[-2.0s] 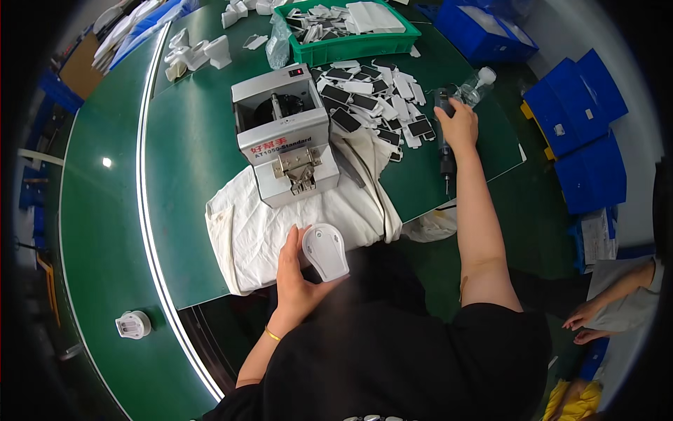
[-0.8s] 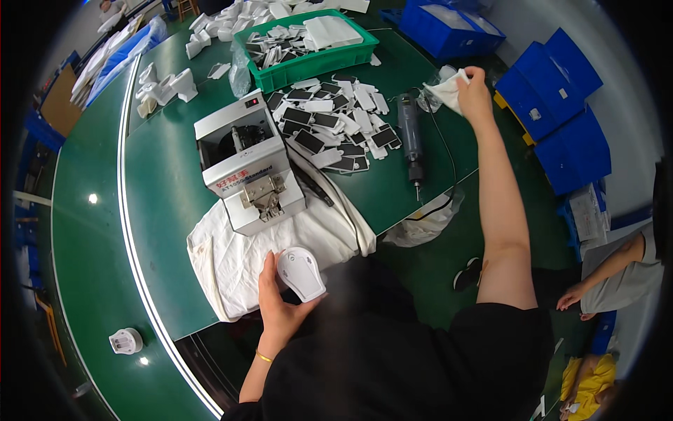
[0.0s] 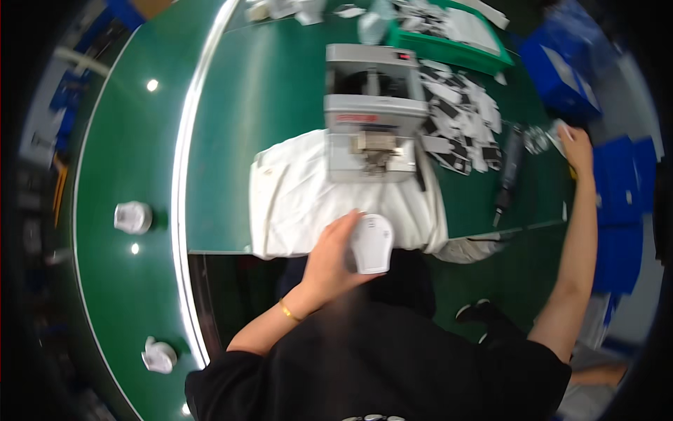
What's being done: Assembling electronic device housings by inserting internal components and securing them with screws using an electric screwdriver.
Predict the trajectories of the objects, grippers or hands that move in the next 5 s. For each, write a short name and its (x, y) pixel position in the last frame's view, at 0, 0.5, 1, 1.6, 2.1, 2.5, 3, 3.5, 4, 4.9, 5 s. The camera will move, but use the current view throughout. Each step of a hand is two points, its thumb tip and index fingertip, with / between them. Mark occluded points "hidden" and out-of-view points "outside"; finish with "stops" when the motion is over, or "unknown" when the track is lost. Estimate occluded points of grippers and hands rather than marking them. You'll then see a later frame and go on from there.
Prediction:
small white wiping rag: (557, 135) (564, 131) (369, 234) (372, 267) (374, 264) (395, 275) (402, 273) (391, 290) (393, 286) (482, 181) (482, 181)
white toilet-shaped housing: (371, 243) (372, 241) (374, 249) (376, 234) (375, 232) (380, 242) (382, 245) (381, 244) (379, 244) (339, 238) (318, 220)
left hand: (378, 268)/(355, 211) (380, 268)/(349, 204) (380, 265)/(342, 202) (371, 258)/(344, 201) (366, 256)/(344, 202) (385, 266)/(349, 202) (387, 266)/(351, 206) (388, 266)/(351, 205) (387, 265)/(348, 204) (307, 252)/(313, 221) (292, 230)/(287, 200)
right hand: (561, 128)/(562, 128) (570, 121)/(569, 117) (383, 230)/(364, 220) (379, 257)/(358, 252) (381, 251)/(362, 246) (408, 274)/(389, 270) (409, 280)/(396, 275) (389, 275)/(391, 271) (388, 277)/(389, 273) (337, 260)/(338, 218) (321, 251)/(320, 194)

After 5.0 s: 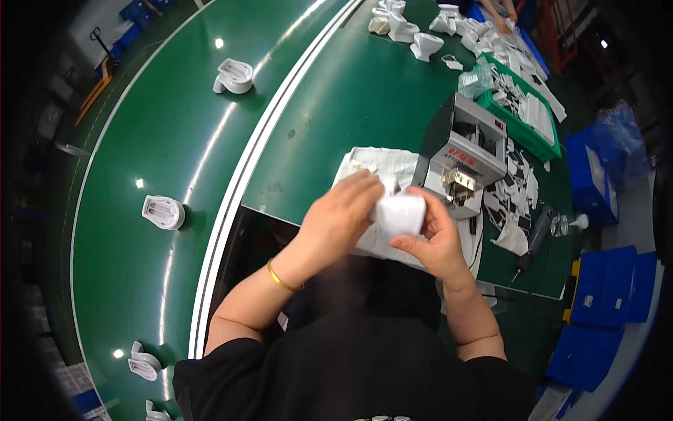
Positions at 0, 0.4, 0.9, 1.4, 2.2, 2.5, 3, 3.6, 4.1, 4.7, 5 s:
white toilet-shaped housing: (397, 215) (372, 63) hidden hidden hidden hidden hidden hidden hidden hidden hidden
white toilet-shaped housing: (233, 77) (233, 77) (207, 68) (311, 122) (341, 112) (341, 112) (341, 112) (341, 112) (341, 112) hidden hidden
white toilet-shaped housing: (163, 212) (163, 212) (163, 212) (163, 212) (306, 143) (301, 139) (301, 139) (301, 139) (301, 139) hidden hidden
white toilet-shaped housing: (144, 363) (144, 363) (144, 363) (144, 363) (144, 363) (144, 363) (124, 335) (378, 185) (404, 130) hidden hidden
left hand: (364, 216)/(381, 187) (373, 81)/(357, 73) (232, 71)/(223, 58) (312, 189)/(300, 138) (324, 164)/(300, 133) (284, 214)/(241, 171) (108, 324)/(105, 319) (326, 164)/(313, 140) (386, 161)/(381, 127) (435, 288)/(464, 249) (416, 283)/(450, 240)
right hand: (392, 240)/(406, 195) (418, 245)/(421, 217) (408, 239)/(404, 220) (322, 178)/(330, 134) (374, 201)/(407, 161) (432, 274)/(450, 251) (444, 295)/(463, 277) (431, 306)/(441, 285) (425, 273)/(433, 262) (439, 319)/(438, 316) (477, 342)/(476, 341)

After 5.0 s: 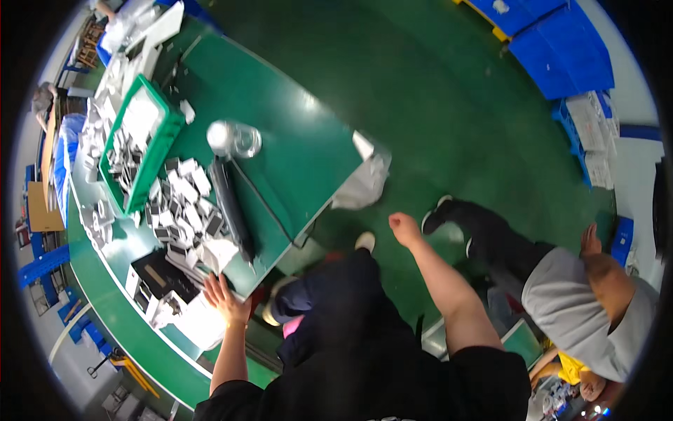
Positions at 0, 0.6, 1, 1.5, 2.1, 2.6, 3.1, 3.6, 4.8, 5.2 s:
blue crate of bagged white parts: hidden (134, 19) (134, 19) (134, 19) (138, 20) (140, 20) (140, 7) (142, 16) (133, 27) (118, 36)
left hand: (249, 295)/(220, 273) (232, 305)/(215, 287) (196, 271)/(192, 277) (145, 51)/(143, 58) (116, 79)/(110, 90) (120, 98)/(114, 106) (118, 79)/(113, 86) (130, 80)/(129, 87) (149, 54)/(152, 55) (143, 37)/(148, 39)
right hand: (390, 220)/(390, 218) (429, 85)/(428, 87) (441, 38)/(441, 39) outside (177, 1)/outside outside outside outside outside (152, 29)/(160, 23)

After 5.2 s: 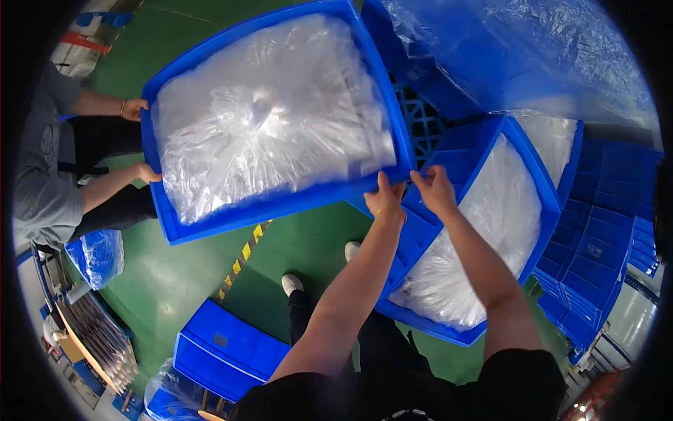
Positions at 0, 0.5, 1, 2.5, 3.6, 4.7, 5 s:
blue crate of bagged white parts: (273, 121) (257, 115) (238, 140) hidden hidden outside outside
left hand: (373, 174)/(370, 177) (267, 282)/(255, 260) (274, 252)/(285, 247) outside unknown
right hand: (406, 174)/(418, 168) (412, 98)/(426, 107) outside outside outside outside outside

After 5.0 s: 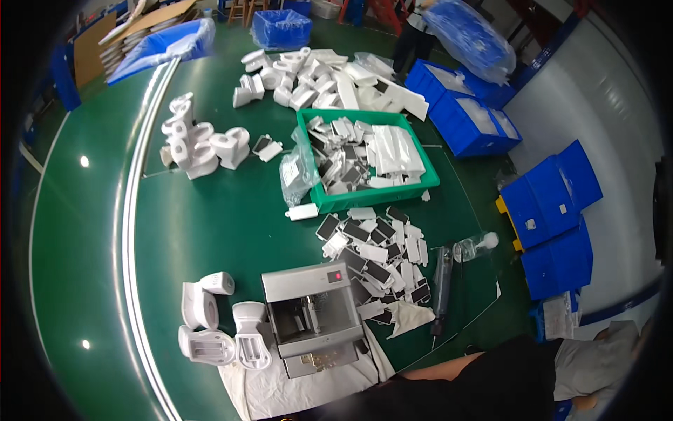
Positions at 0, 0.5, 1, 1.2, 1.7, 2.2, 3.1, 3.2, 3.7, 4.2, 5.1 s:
white toilet-shaped housing: hidden hidden hidden outside outside outside (354, 401) (348, 396) (338, 391) (331, 398) (337, 406)
white battery cover: hidden hidden hidden hidden hidden hidden hidden hidden (371, 294) (366, 363) (338, 407)
left hand: (288, 389)/(296, 389) (298, 370)/(304, 371) (284, 372)/(291, 373) (276, 374)/(283, 374) (252, 395)/(252, 393) outside (352, 412)/(348, 383) (351, 410)/(339, 378) (344, 409)/(323, 373) (336, 412)/(310, 381) (340, 416)/(318, 393)
right hand: (391, 316)/(392, 317) (409, 313)/(411, 312) (398, 323)/(400, 320) (390, 327)/(391, 322) (370, 333)/(367, 327) (386, 370)/(389, 362) (353, 393)/(342, 376) (363, 365)/(359, 354) (381, 302)/(377, 293) (376, 358)/(371, 338) (341, 400)/(333, 375)

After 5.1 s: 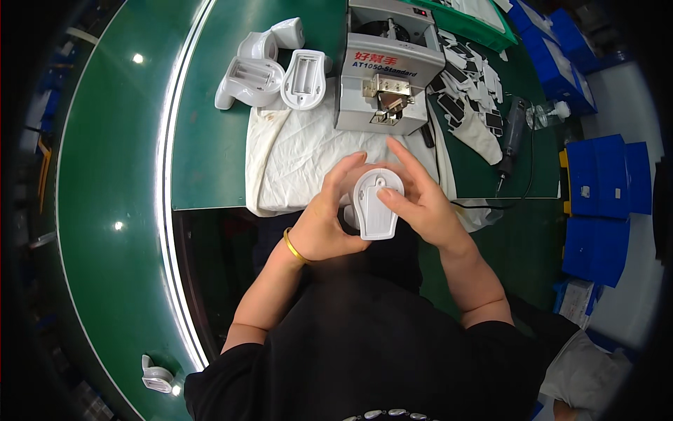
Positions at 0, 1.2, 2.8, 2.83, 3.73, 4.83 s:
dark electric screwdriver: (512, 137) (512, 143) (525, 164) (525, 167) (517, 166) (519, 139)
white battery cover: (376, 210) (378, 201) (388, 206) (389, 207) (389, 207) (393, 214)
left hand: (371, 236)/(360, 150) (381, 224)/(376, 171) (383, 226)/(398, 189) (383, 226)/(398, 189) (382, 226)/(398, 190) (379, 217)/(404, 197)
right hand: (385, 193)/(386, 152) (511, 126)/(511, 129) (453, 140)/(483, 75) (456, 144)/(485, 78) (447, 149)/(478, 92) (442, 136)/(462, 85)

